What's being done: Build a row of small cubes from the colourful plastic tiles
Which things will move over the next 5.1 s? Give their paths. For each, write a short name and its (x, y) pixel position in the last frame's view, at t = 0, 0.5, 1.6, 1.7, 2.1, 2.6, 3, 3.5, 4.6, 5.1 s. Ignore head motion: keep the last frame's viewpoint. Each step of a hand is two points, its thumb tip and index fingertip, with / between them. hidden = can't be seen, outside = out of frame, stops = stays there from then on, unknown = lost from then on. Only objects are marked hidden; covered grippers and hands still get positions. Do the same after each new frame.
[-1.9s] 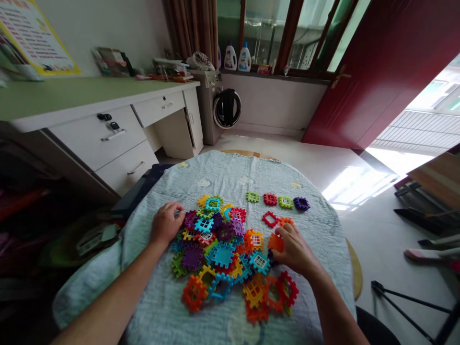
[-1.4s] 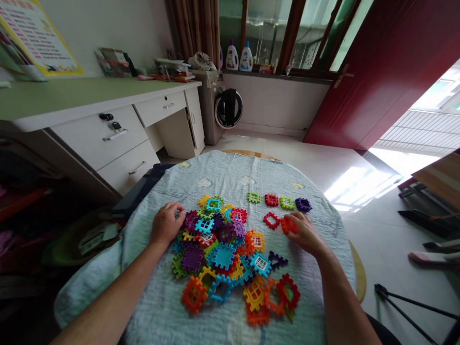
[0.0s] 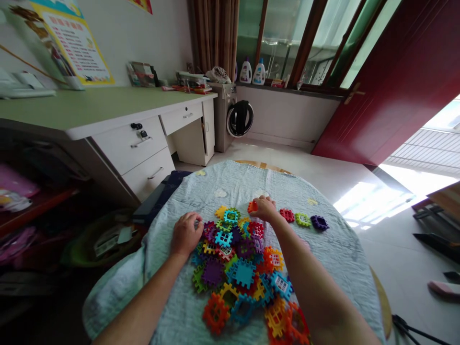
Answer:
left hand: (199, 223)/(201, 222) (200, 223)/(201, 222) (199, 223)/(201, 222) (199, 223)/(201, 223) (199, 223)/(201, 222) (214, 214)/(212, 213) (240, 223)/(238, 212) (231, 245)/(237, 223) (198, 303)/(219, 250) (184, 269)/(202, 244)
right hand: (250, 214)/(254, 208) (249, 215)/(251, 206) (250, 213)/(251, 204) (250, 213)/(251, 205) (250, 212)/(250, 202) (239, 240)/(239, 229) (253, 252)/(248, 236) (280, 251)/(276, 239) (280, 252)/(277, 244) (279, 256)/(275, 252)

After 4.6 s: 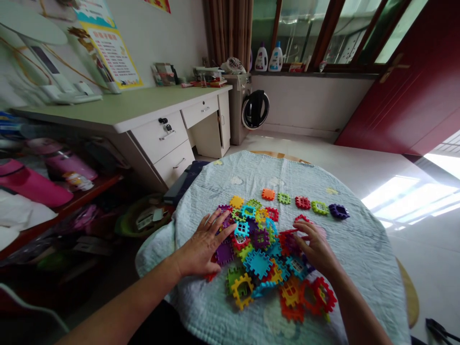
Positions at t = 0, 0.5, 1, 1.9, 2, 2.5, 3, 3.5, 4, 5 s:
red window tile: (287, 240) (287, 240) (287, 240) (287, 240) (287, 240) (287, 240) (287, 236) (288, 237) (307, 221) (303, 222)
left hand: (219, 268)/(236, 227) (206, 240)/(221, 221) (258, 205)/(256, 200) (226, 203)/(226, 202) (220, 202)/(220, 201) stops
right hand: (294, 234)/(291, 228) (293, 238)/(289, 235) (294, 238)/(290, 241) (292, 241)/(290, 239) (294, 241)/(293, 240) (304, 233)/(299, 224) (286, 242)/(284, 235) (288, 243)/(287, 240) (300, 222)/(310, 214) (298, 224)/(305, 216)

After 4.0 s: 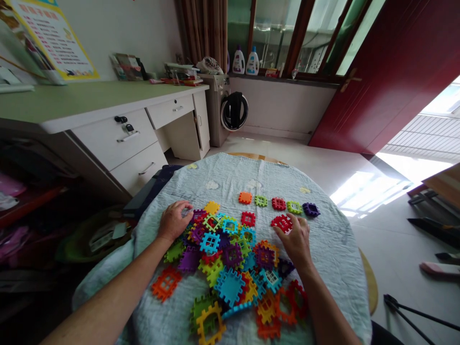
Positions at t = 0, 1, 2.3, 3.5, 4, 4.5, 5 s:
red frame tile: (279, 225) (279, 226) (280, 201) stops
red window tile: (282, 223) (279, 224) (280, 199) (279, 201) (278, 202) hidden hidden
right hand: (276, 225)/(285, 216) (274, 227)/(281, 217) (280, 208)/(278, 198) (280, 211)/(278, 195) (287, 214)/(286, 199) (279, 244)/(277, 233) (279, 244)/(277, 234)

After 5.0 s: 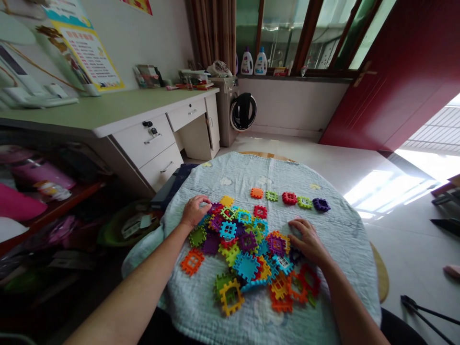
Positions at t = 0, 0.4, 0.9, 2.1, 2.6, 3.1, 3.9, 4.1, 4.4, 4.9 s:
solid yellow tile: (227, 201) (227, 201) (227, 201) (227, 201) (227, 201) (227, 201) (236, 204) (236, 205) (234, 204) (246, 204)
yellow frame tile: (231, 297) (231, 297) (232, 293) (211, 256) stops
solid light blue tile: (246, 266) (246, 266) (246, 266) (283, 251) hidden hidden hidden hidden hidden hidden
left hand: (210, 205)/(209, 205) (216, 220)/(213, 206) (231, 318)/(243, 257) (208, 221)/(208, 211) (213, 206)/(212, 202) (211, 204)/(213, 202) stops
right hand: (290, 234)/(288, 226) (290, 243)/(281, 232) (290, 260)/(277, 245) (293, 255)/(281, 242) (258, 233)/(252, 226) (248, 219)/(244, 211) (239, 213)/(239, 212) (245, 209)/(242, 207) (237, 207)/(231, 200) (245, 201)/(242, 197)

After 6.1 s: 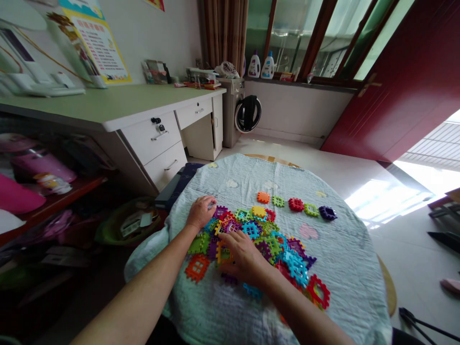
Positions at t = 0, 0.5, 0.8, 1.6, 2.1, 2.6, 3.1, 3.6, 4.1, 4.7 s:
solid yellow tile: (259, 212) (259, 212) (258, 209) (250, 192) stops
yellow frame tile: (224, 253) (259, 207) (258, 207) (250, 191) stops
right hand: (220, 271)/(217, 239) (259, 216)/(255, 203) (257, 215)/(255, 208) (248, 198)/(249, 188) (248, 194)/(252, 186) (245, 199)/(249, 193) (246, 198)/(249, 186) (291, 240)/(285, 226) (307, 271)/(304, 260) (301, 279)/(292, 263)

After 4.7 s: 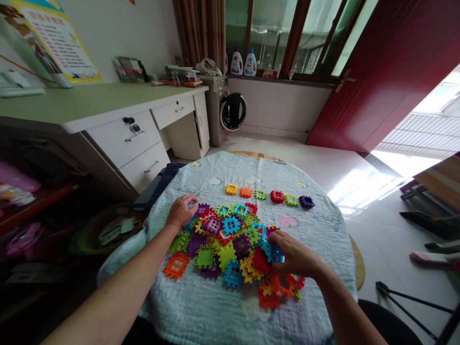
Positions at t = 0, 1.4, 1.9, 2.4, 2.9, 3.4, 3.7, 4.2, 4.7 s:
solid light blue tile: (271, 252) (273, 246) (276, 231) (290, 231) (291, 229) (291, 231) (291, 230) (264, 225) (223, 225)
light blue frame tile: (276, 253) (289, 234) (290, 234) (290, 233) (291, 231) (291, 232) (291, 231) (263, 226) (222, 226)
right hand: (278, 265)/(270, 251) (283, 241)/(280, 228) (284, 233)/(281, 237) (298, 229)/(295, 227) (289, 234)/(289, 223) (289, 238)/(289, 226) (289, 237)/(288, 227) (262, 233)/(261, 216) (220, 236)/(219, 218)

